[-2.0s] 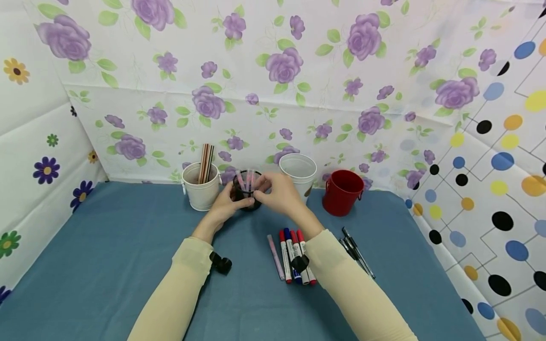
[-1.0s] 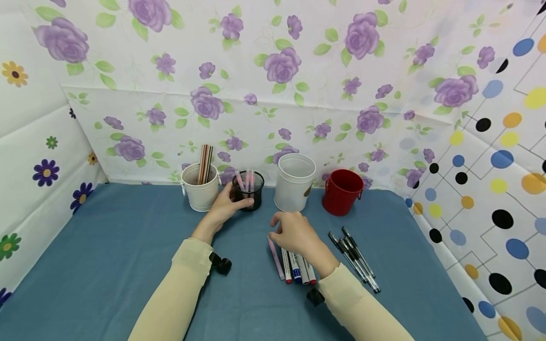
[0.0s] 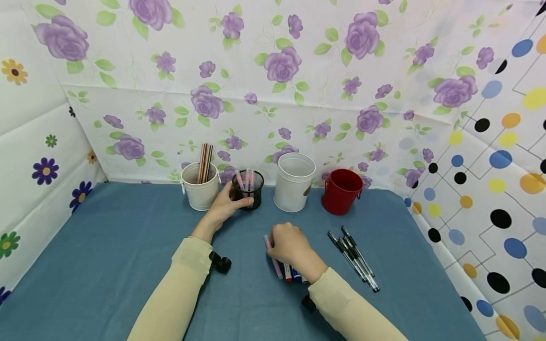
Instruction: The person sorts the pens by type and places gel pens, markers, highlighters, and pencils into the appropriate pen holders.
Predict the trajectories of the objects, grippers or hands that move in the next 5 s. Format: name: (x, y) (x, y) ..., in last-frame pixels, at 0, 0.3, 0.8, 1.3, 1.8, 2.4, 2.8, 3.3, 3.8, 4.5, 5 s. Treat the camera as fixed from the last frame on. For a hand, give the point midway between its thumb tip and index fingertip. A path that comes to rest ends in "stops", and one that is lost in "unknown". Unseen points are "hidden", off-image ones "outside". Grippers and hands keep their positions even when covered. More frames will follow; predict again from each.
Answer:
pink highlighter pen: (273, 257) (272, 257) (271, 243) (270, 211) (270, 194) (265, 182) (263, 174) (256, 172) (251, 179) (247, 183) hidden
right hand: (267, 246) (264, 249) (264, 234) (267, 204) (266, 186) (263, 174) (260, 167) (254, 165) (250, 176) (251, 176) (269, 183)

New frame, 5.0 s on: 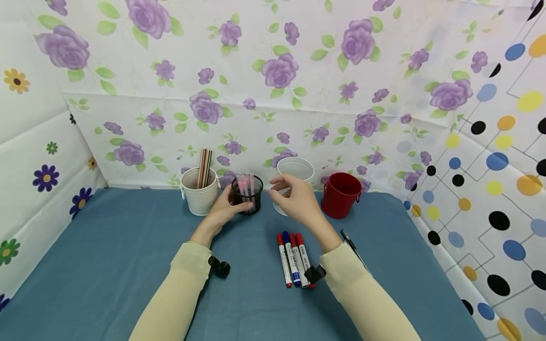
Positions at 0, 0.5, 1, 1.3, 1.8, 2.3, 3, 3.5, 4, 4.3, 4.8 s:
right hand: (267, 187) (292, 203) (300, 207) (305, 206) (314, 205) (318, 206) (318, 207) (314, 210) (291, 230) (282, 242) (283, 254)

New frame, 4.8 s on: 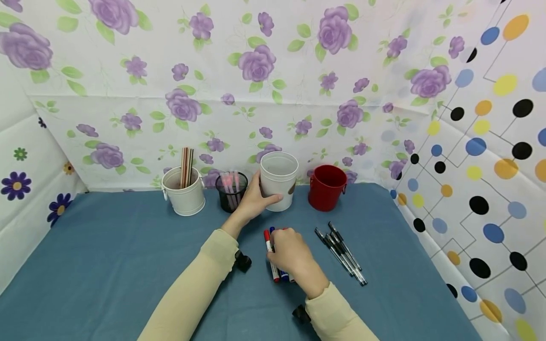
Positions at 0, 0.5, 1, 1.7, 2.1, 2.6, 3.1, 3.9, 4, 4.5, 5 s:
red-capped white marker with red end: (271, 256) (267, 256) (265, 257) (277, 243) (287, 221) (293, 199) (296, 193) (290, 147) (286, 151) (276, 154) (274, 158)
right hand: (268, 251) (265, 255) (262, 257) (276, 244) (285, 224) (288, 203) (290, 196) (285, 154) (281, 156) (273, 159) (273, 164)

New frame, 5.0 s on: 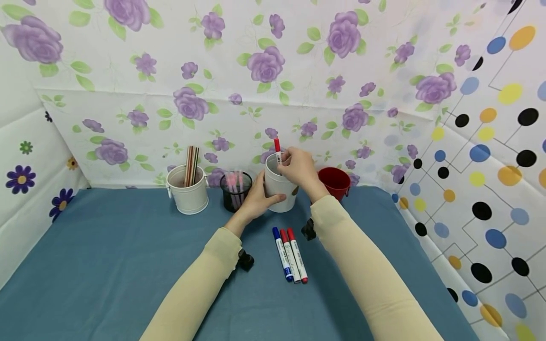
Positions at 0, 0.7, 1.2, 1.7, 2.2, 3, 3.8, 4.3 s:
red-capped white marker with red end: (279, 159) (282, 166) (284, 171) stops
blue-capped white marker: (282, 254) (282, 254) (282, 254) (282, 254) (282, 254) (276, 252) (281, 228) (293, 176)
right hand: (278, 165) (278, 166) (284, 210) (278, 236) (277, 246) (273, 248) (278, 225) (291, 176)

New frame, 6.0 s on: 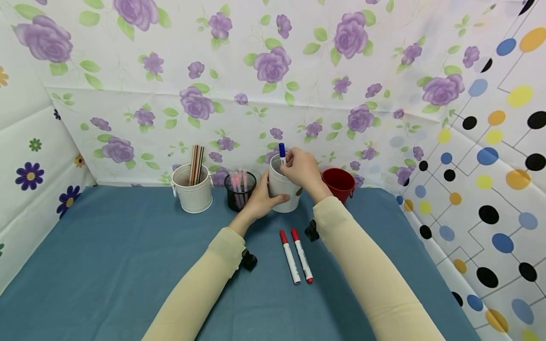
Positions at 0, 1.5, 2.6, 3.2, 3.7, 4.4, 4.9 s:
red-capped white marker with white end: (290, 257) (290, 257) (288, 256) (288, 255) (295, 225) (302, 174) (301, 145)
right hand: (282, 165) (284, 183) (282, 246) (282, 247) (288, 218) (298, 169) (299, 142)

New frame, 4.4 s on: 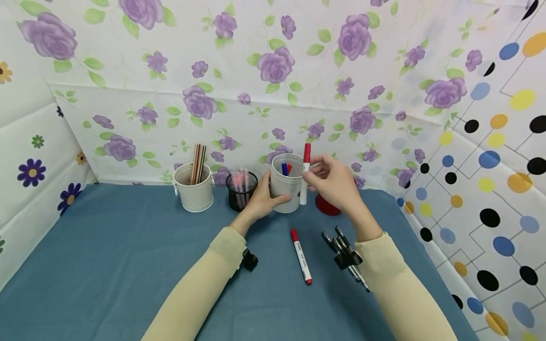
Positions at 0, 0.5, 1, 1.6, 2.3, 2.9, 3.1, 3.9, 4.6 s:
red-capped white marker with white end: (305, 174) (304, 145) (292, 154) (290, 161) (285, 163) (278, 169) stops
right hand: (301, 169) (301, 143) (289, 152) (288, 160) (284, 164) (284, 163) (291, 162) (298, 217) (293, 242)

